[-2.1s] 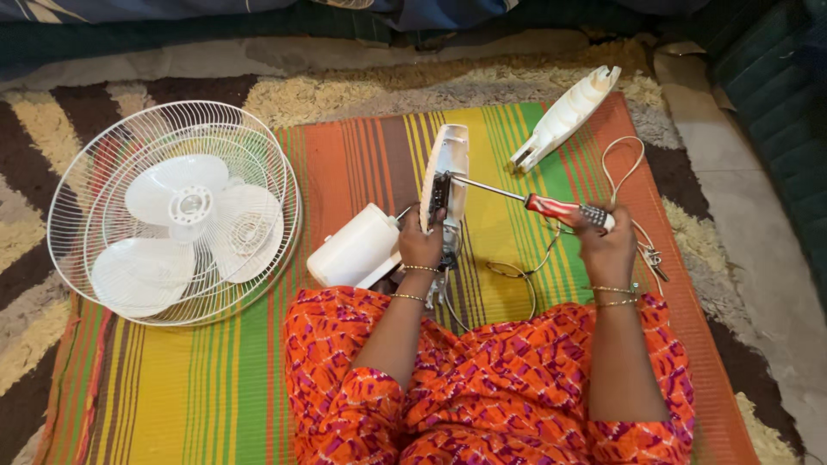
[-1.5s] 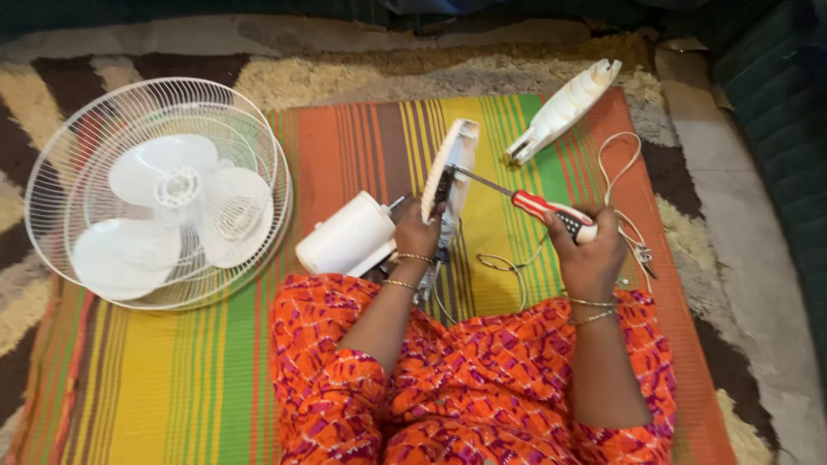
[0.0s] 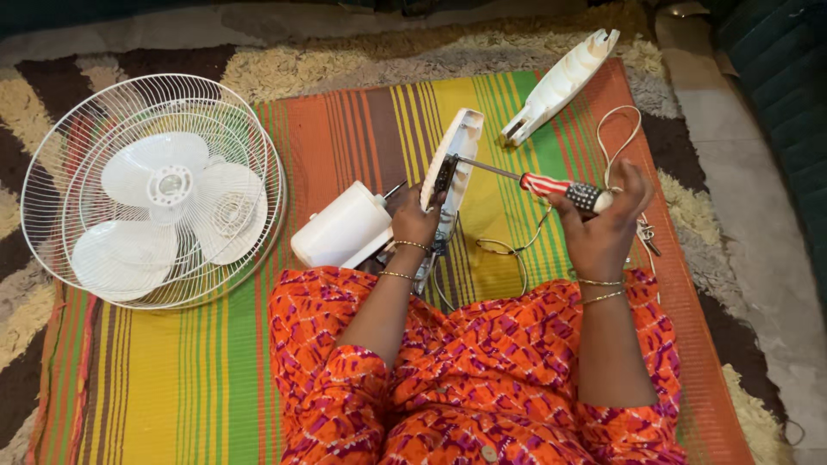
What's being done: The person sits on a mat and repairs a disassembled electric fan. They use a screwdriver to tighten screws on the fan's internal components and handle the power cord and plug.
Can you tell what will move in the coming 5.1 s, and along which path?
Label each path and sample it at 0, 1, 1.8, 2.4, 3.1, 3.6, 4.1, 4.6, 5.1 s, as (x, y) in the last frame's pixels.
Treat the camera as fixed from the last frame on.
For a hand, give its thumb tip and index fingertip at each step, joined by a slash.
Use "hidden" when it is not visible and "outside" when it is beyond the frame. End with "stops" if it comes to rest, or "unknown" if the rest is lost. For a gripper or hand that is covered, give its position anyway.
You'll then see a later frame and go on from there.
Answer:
screwdriver with stars-and-stripes handle: (540, 185) (525, 190) (526, 197) (536, 208) (532, 201) (538, 204) (537, 193) stops
white fan stand housing with switch assembly and attached motor: (448, 177) (441, 182) (442, 193) (452, 215) (458, 207) stops
left hand: (444, 194)/(423, 184) (435, 203)/(417, 190) (439, 209)/(422, 202) (450, 221)/(439, 210) stops
right hand: (555, 203)/(616, 176) (536, 212)/(565, 181) (549, 224)/(567, 202) (546, 220)/(578, 184) (541, 213)/(577, 182) (565, 201)/(584, 221) (565, 206)/(576, 186) (552, 215)/(585, 181) (556, 203)/(581, 190)

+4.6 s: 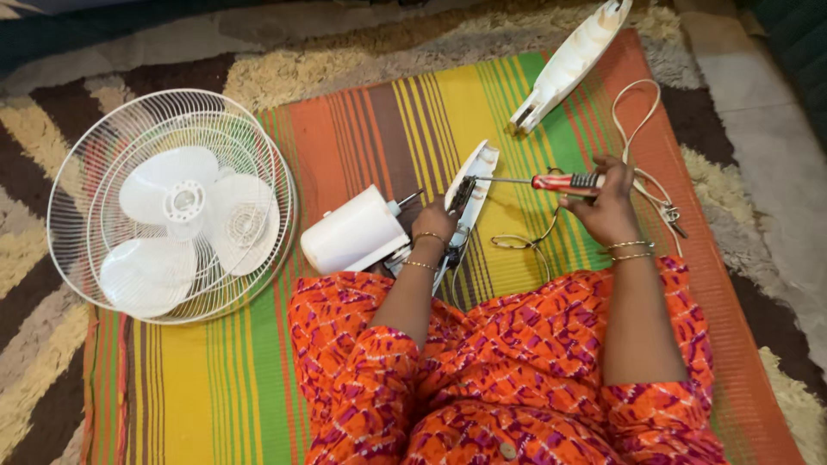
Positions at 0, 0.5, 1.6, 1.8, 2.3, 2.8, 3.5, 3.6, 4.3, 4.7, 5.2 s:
screwdriver with stars-and-stripes handle: (547, 182) (551, 179) (548, 180) (542, 174) (539, 170) (518, 170) (521, 171) (522, 173) (509, 173) (516, 173) (508, 174)
left hand: (463, 209)/(445, 205) (463, 210)/(444, 203) (462, 208)/(442, 203) (463, 209)/(446, 206) (461, 207)/(442, 181) (457, 217)/(444, 181) (457, 217)/(444, 181) (456, 217)/(444, 181) (452, 216)/(437, 181) stops
right hand: (564, 200)/(598, 161) (569, 186)/(594, 170) (566, 184)/(601, 156) (568, 186)/(583, 161) (555, 173)/(591, 154) (531, 169)/(561, 151) (541, 176)/(561, 153) (540, 164)/(569, 161) (523, 176)/(550, 155) (528, 169)/(567, 150) (519, 172)/(548, 160)

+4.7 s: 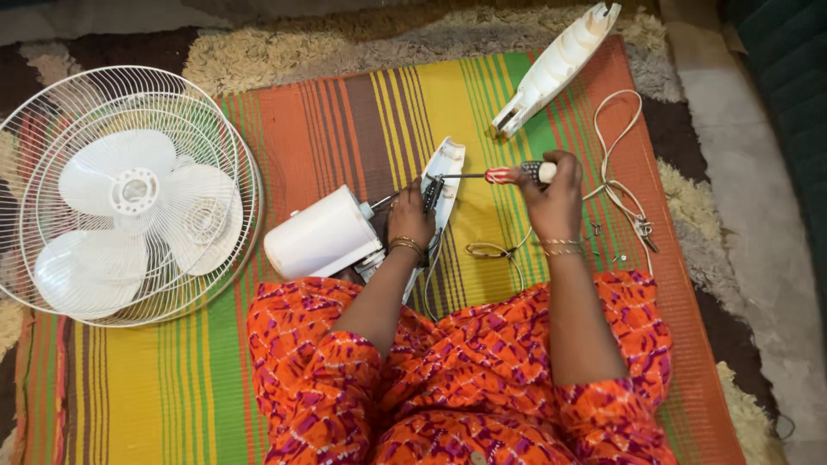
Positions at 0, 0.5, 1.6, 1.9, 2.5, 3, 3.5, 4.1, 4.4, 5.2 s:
screwdriver with stars-and-stripes handle: (498, 176) (490, 177) (487, 177) (527, 169) (592, 171) (555, 180) (513, 167) hidden hidden hidden
white fan stand housing with switch assembly and attached motor: (435, 195) (435, 196) (434, 195) (432, 192) (435, 196) (444, 198) (452, 164) (466, 172) (467, 176) (467, 178)
left hand: (431, 213)/(417, 177) (431, 215)/(416, 179) (428, 212)/(414, 176) (433, 222)/(404, 182) (425, 229)/(406, 198) (425, 224)/(418, 200) (423, 212)/(418, 184) (431, 215)/(429, 188) (440, 207)/(437, 190) (444, 204)/(439, 193)
right hand: (510, 172)/(549, 155) (501, 176)/(531, 165) (498, 171)/(534, 169) (556, 164)/(578, 162) (583, 185)/(601, 188) (547, 195)/(561, 194) (501, 181)/(505, 171) (458, 207)/(459, 193) stops

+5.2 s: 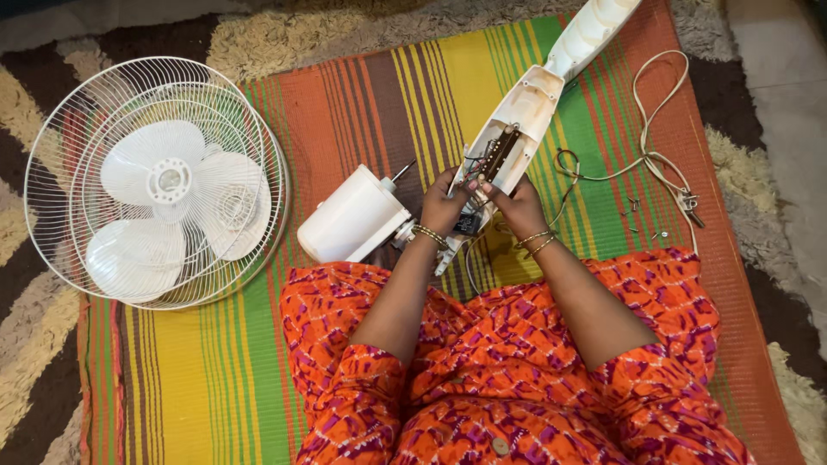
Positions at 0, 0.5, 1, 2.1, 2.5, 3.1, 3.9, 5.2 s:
white fan stand housing with switch assembly and attached motor: (500, 154) (499, 154) (498, 153) (497, 155) (495, 156) (491, 159) (469, 147) (476, 143)
left hand: (475, 181)/(469, 171) (474, 182)/(466, 170) (472, 183)/(467, 171) (470, 183)/(465, 172) (472, 180)/(465, 173) (469, 183)/(467, 173) (458, 170)/(454, 162) (464, 167)/(456, 159)
right hand: (486, 187)/(489, 173) (486, 187)/(488, 175) (484, 187)/(486, 175) (483, 188)/(486, 175) (482, 190)/(485, 174) (481, 191)/(485, 174) (642, 205)/(648, 207) (642, 184)/(635, 187)

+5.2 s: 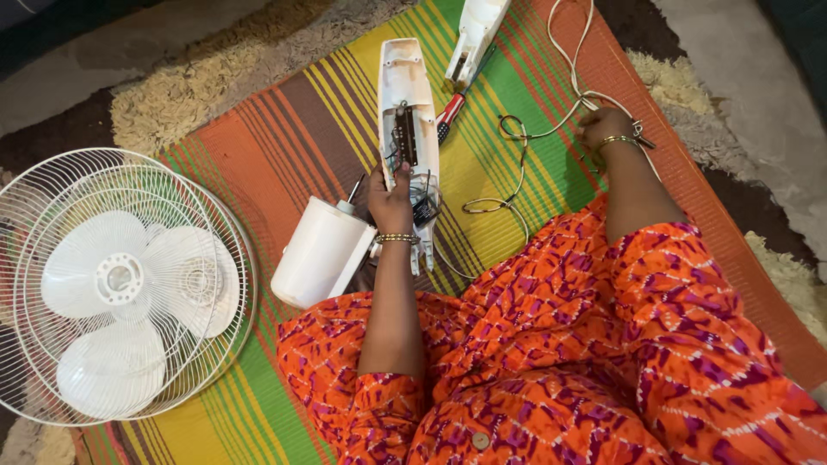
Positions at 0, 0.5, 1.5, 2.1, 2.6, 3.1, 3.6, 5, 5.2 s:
right hand: (586, 117)/(581, 122) (582, 170)/(598, 178) (596, 146)/(610, 140) (584, 135)/(607, 140) (579, 141)/(603, 141) (597, 111)/(600, 118) (649, 162)/(639, 162) (626, 141)/(623, 145) (606, 133)/(603, 136)

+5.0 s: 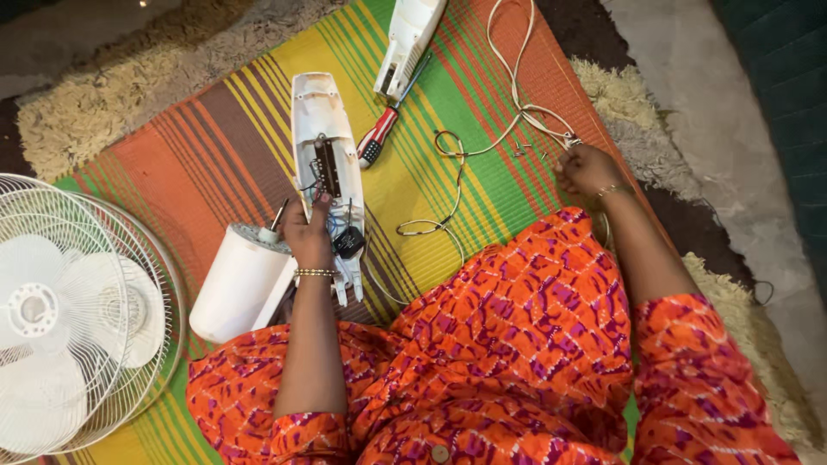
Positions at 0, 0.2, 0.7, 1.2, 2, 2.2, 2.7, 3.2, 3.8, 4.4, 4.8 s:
white fan stand housing with switch assembly and attached motor: (328, 169) (327, 170) (335, 169) (338, 163) (338, 166) (345, 164) (345, 168) (349, 167) (346, 169) stops
small metal screw: hidden hidden (571, 83) (488, 107) hidden hidden hidden hidden (444, 114) hidden hidden
left hand: (325, 198)/(323, 200) (324, 200)/(323, 197) (332, 198)/(328, 194) (331, 191)/(330, 187) (334, 194)/(330, 190) (339, 195)/(334, 190) (339, 196)/(335, 192) (343, 196)/(337, 190) (338, 197)/(331, 192) (328, 201)/(322, 195) (330, 205)/(321, 192)
right hand: (563, 163)/(560, 167) (546, 153)/(542, 155) (572, 67)/(581, 62) (494, 110)/(500, 98) (536, 105)/(538, 96) (555, 140)/(551, 138) (566, 134)/(556, 145) (530, 145)/(542, 153) (542, 105)/(545, 110) (428, 140)/(419, 122) (440, 122)/(433, 119)

